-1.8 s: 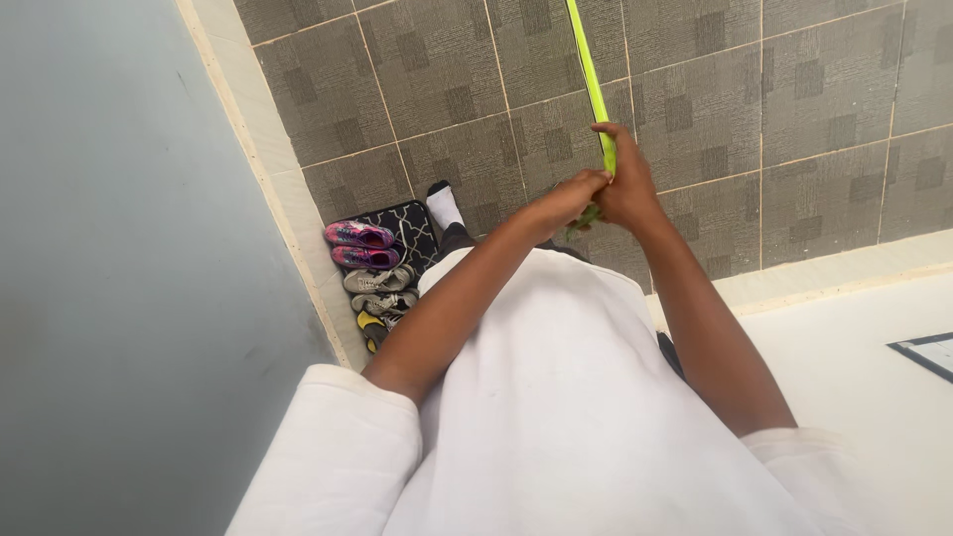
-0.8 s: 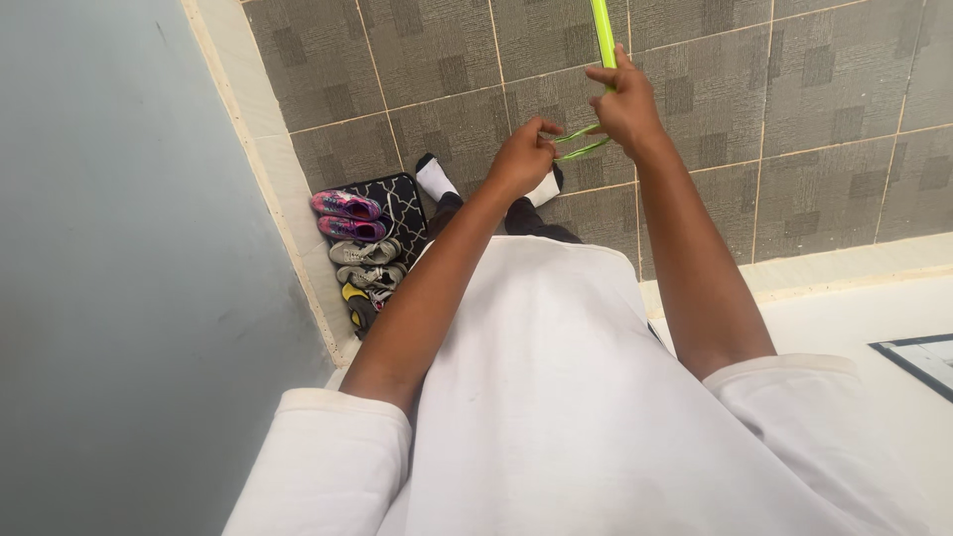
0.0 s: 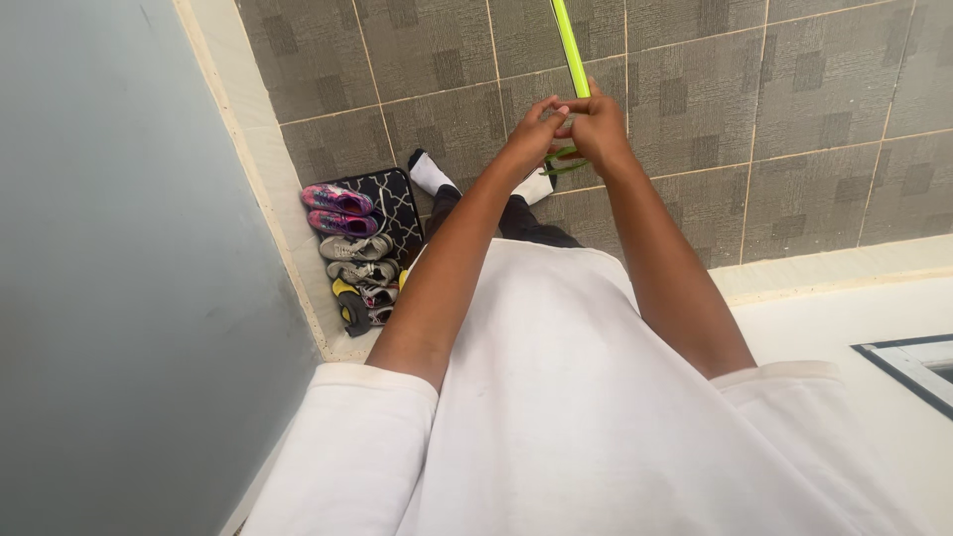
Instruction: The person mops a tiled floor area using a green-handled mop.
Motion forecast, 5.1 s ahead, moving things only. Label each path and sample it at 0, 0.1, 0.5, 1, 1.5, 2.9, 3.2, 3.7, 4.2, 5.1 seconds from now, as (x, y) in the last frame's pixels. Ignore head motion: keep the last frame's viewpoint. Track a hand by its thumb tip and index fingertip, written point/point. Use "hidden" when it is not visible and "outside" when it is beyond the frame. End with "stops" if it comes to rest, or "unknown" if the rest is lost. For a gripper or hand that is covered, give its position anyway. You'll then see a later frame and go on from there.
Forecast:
green-handled string mop: (570, 49) (584, 64) (584, 89) (596, 60) (506, 143) (464, 283) (499, 256) (498, 298) (539, 285) (554, 301)
left hand: (566, 108)/(558, 99) (580, 133)/(579, 132) (593, 214)/(592, 218) (556, 178)/(551, 187) (518, 217)/(517, 231) (466, 381)/(472, 387) (502, 315)/(512, 326) (503, 368)/(514, 377) (539, 343)/(552, 356) (537, 383)/(543, 388)
right hand: (572, 116)/(558, 104) (593, 163)/(577, 139) (599, 247)/(605, 192) (601, 218)/(607, 160) (488, 269)/(509, 227) (455, 413)/(470, 380) (494, 335)/(507, 308) (486, 407)/(501, 377) (532, 374)/(547, 344) (539, 409)/(551, 378)

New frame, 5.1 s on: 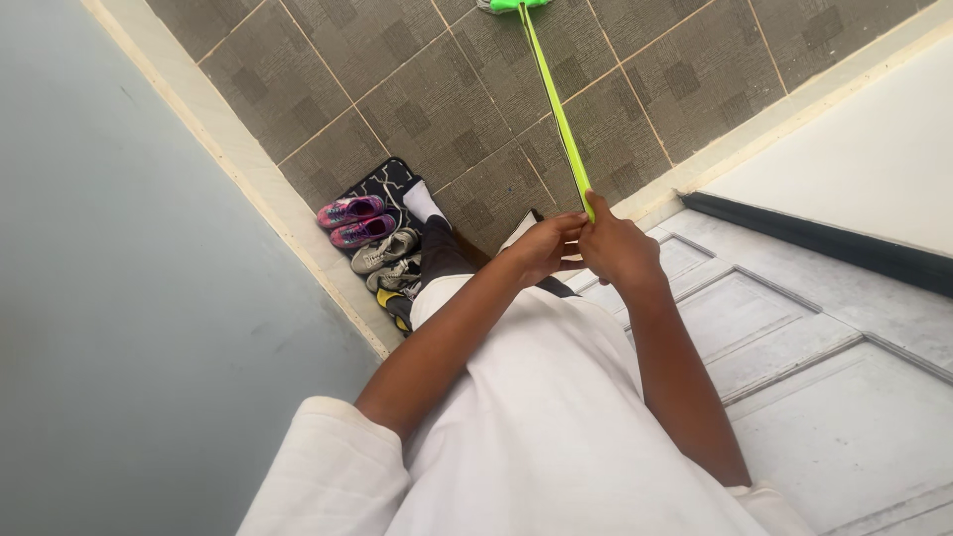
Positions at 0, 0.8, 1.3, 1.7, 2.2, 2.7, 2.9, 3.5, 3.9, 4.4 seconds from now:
green-handled string mop: (554, 98) (549, 128) (486, 66) (429, 91) (450, 130) (474, 120) (493, 122) (519, 123) (481, 89) (356, 96)
left hand: (582, 217)/(593, 225) (569, 209)/(581, 217) (526, 174)/(541, 189) (470, 225)/(481, 234) (466, 244)/(478, 262) (489, 223)/(495, 233) (489, 189)/(492, 181) (499, 185)/(497, 199) (474, 187)/(466, 203) (335, 123)/(340, 129)
right hand: (591, 226)/(593, 196) (567, 229)/(568, 196) (524, 202)/(528, 175) (439, 250)/(459, 203) (460, 282)/(474, 260) (468, 249)/(487, 226) (477, 211)/(496, 189) (497, 211)/(515, 185) (424, 225)/(451, 203) (237, 135)/(289, 136)

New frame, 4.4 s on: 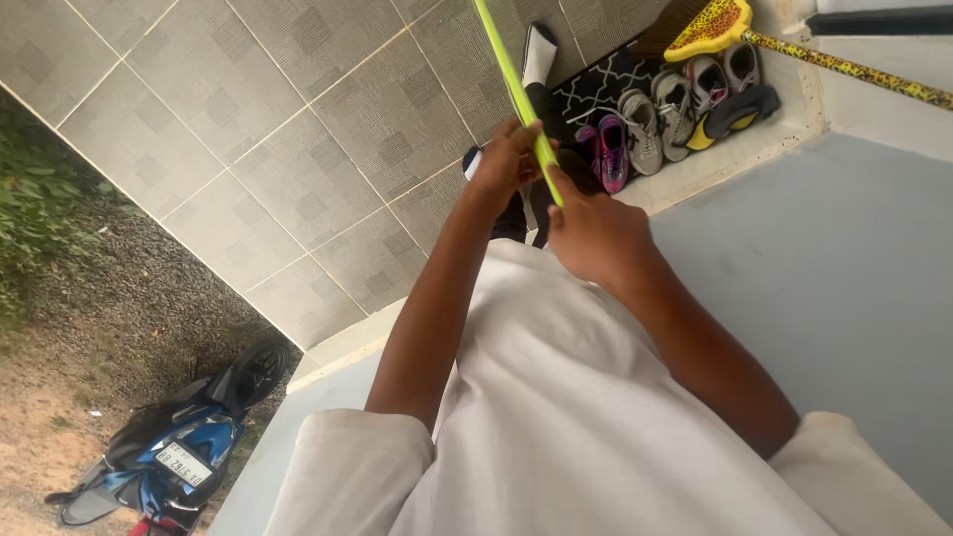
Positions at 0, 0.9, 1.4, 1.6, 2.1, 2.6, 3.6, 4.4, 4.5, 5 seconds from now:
green-handled string mop: (514, 86) (496, 117) (534, 170) (508, 149) (434, 190) (433, 129) (522, 155) (519, 139) (524, 137) (561, 83)
left hand: (536, 126)/(537, 125) (533, 173)/(556, 179) (613, 308)/(631, 291) (560, 270)/(581, 264) (495, 280)/(516, 273) (508, 190)/(522, 193) (551, 213)/(565, 219) (528, 249)/(549, 253) (535, 250)/(555, 256) (557, 109)/(569, 123)
right hand: (557, 215)/(558, 165) (534, 232)/(535, 187) (613, 309)/(624, 280) (564, 285)/(572, 245) (501, 316)/(505, 256) (505, 248)/(500, 201) (547, 275)/(551, 220) (535, 285)/(546, 228) (540, 286)/(549, 229) (559, 139)/(567, 94)

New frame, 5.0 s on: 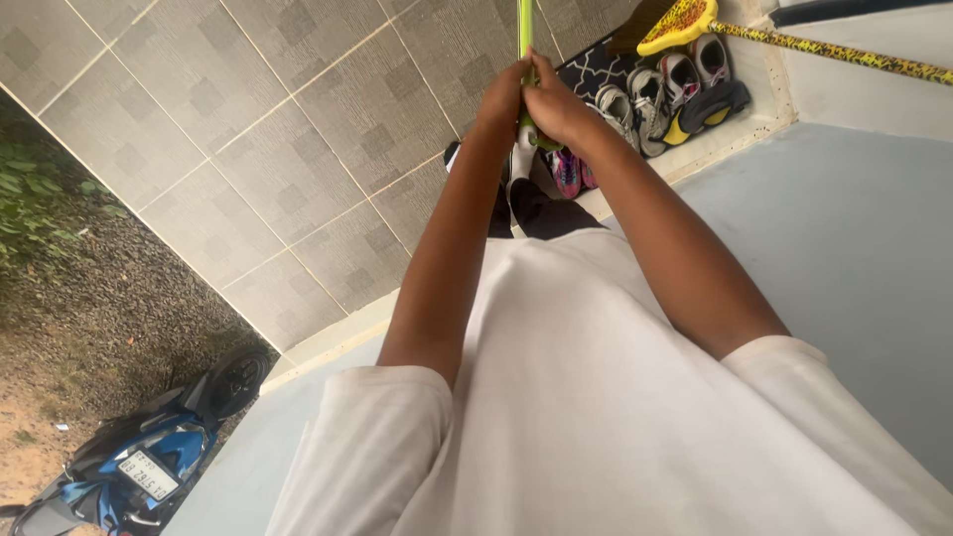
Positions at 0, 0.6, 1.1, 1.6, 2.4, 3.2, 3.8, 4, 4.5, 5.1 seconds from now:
green-handled string mop: (526, 37) (489, 103) (411, 101) (330, 103) (357, 111) (316, 98) outside outside outside (410, 108)
left hand: (524, 66)/(537, 84) (494, 136)/(503, 158) (409, 143)/(414, 145) (290, 187)/(289, 174) (341, 235)/(336, 188) (316, 260)/(313, 203) (376, 117)/(352, 56) (388, 118)/(355, 63) (467, 56)/(433, 26) (402, 153)/(385, 135)
right hand: (524, 89)/(532, 48) (516, 169)/(503, 123) (406, 167)/(420, 97) (354, 223)/(376, 172) (324, 196)/(339, 178) (316, 210)/(304, 184) (335, 68)/(372, 67) (356, 92)/(388, 85) (450, 29)/(461, 20) (390, 126)/(399, 119)

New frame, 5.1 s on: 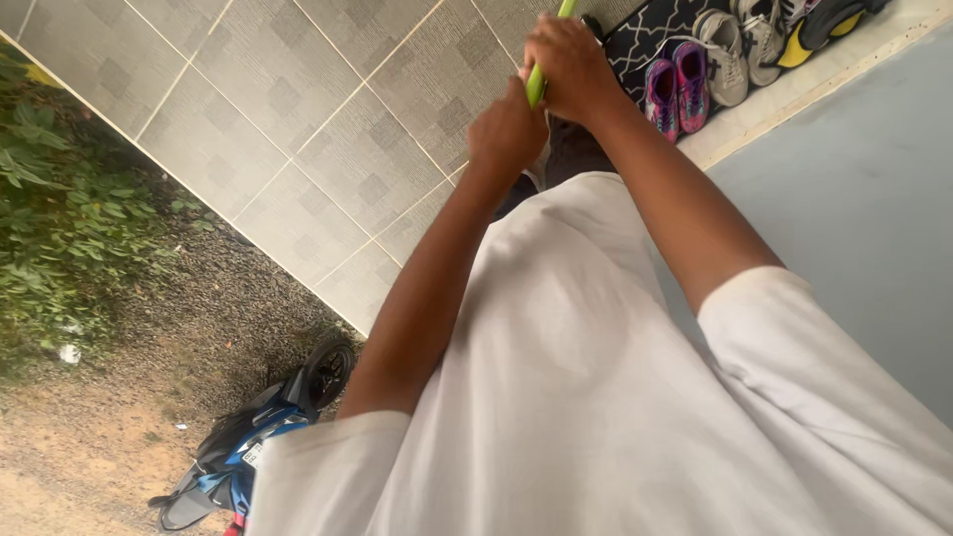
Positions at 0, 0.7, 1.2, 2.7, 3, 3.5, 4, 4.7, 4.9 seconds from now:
green-handled string mop: (548, 52) (553, 137) (393, 192) (378, 248) (384, 216) (335, 231) (272, 273) (238, 297) (247, 285)
left hand: (541, 106)/(517, 90) (565, 170)/(530, 137) (410, 272)/(403, 260) (404, 213)/(417, 222) (444, 160)/(450, 177) (371, 189)/(381, 215) (258, 203)/(272, 186) (215, 268)/(260, 249) (225, 250)/(273, 235)
right hand: (523, 78)/(535, 68) (536, 143)/(549, 133) (409, 253)/(400, 239) (407, 193)/(404, 226) (436, 166)/(427, 186) (374, 192)/(369, 211) (295, 239)/(289, 233) (269, 276)/(257, 266) (284, 260)/(274, 250)

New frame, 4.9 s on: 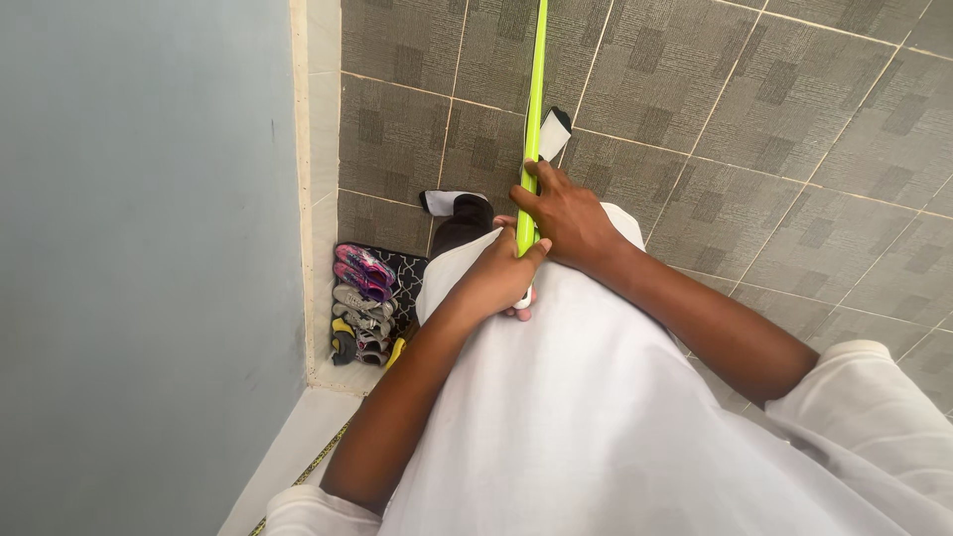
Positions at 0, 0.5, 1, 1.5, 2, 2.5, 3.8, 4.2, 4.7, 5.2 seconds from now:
green-handled string mop: (533, 127) (535, 109) (524, 237) (524, 143) (506, 84) (595, 93) (458, 332) (482, 329) (468, 346) (465, 386)
left hand: (549, 242)/(525, 229) (542, 159)/(538, 176) (525, 329)/(517, 317) (512, 238)/(513, 251) (501, 182)/(517, 202) (567, 244)/(581, 264) (447, 400)/(456, 410) (487, 369)/(492, 372) (474, 397)/(475, 396) (459, 439)/(463, 439)
right hand: (501, 225)/(521, 199) (502, 147)/(527, 129) (487, 306)/(510, 286) (488, 236)/(500, 212) (486, 184)/(500, 161) (537, 235)/(566, 207) (431, 394)/(443, 374) (483, 360)/(472, 346) (477, 389)/(458, 375) (477, 488)/(446, 447)

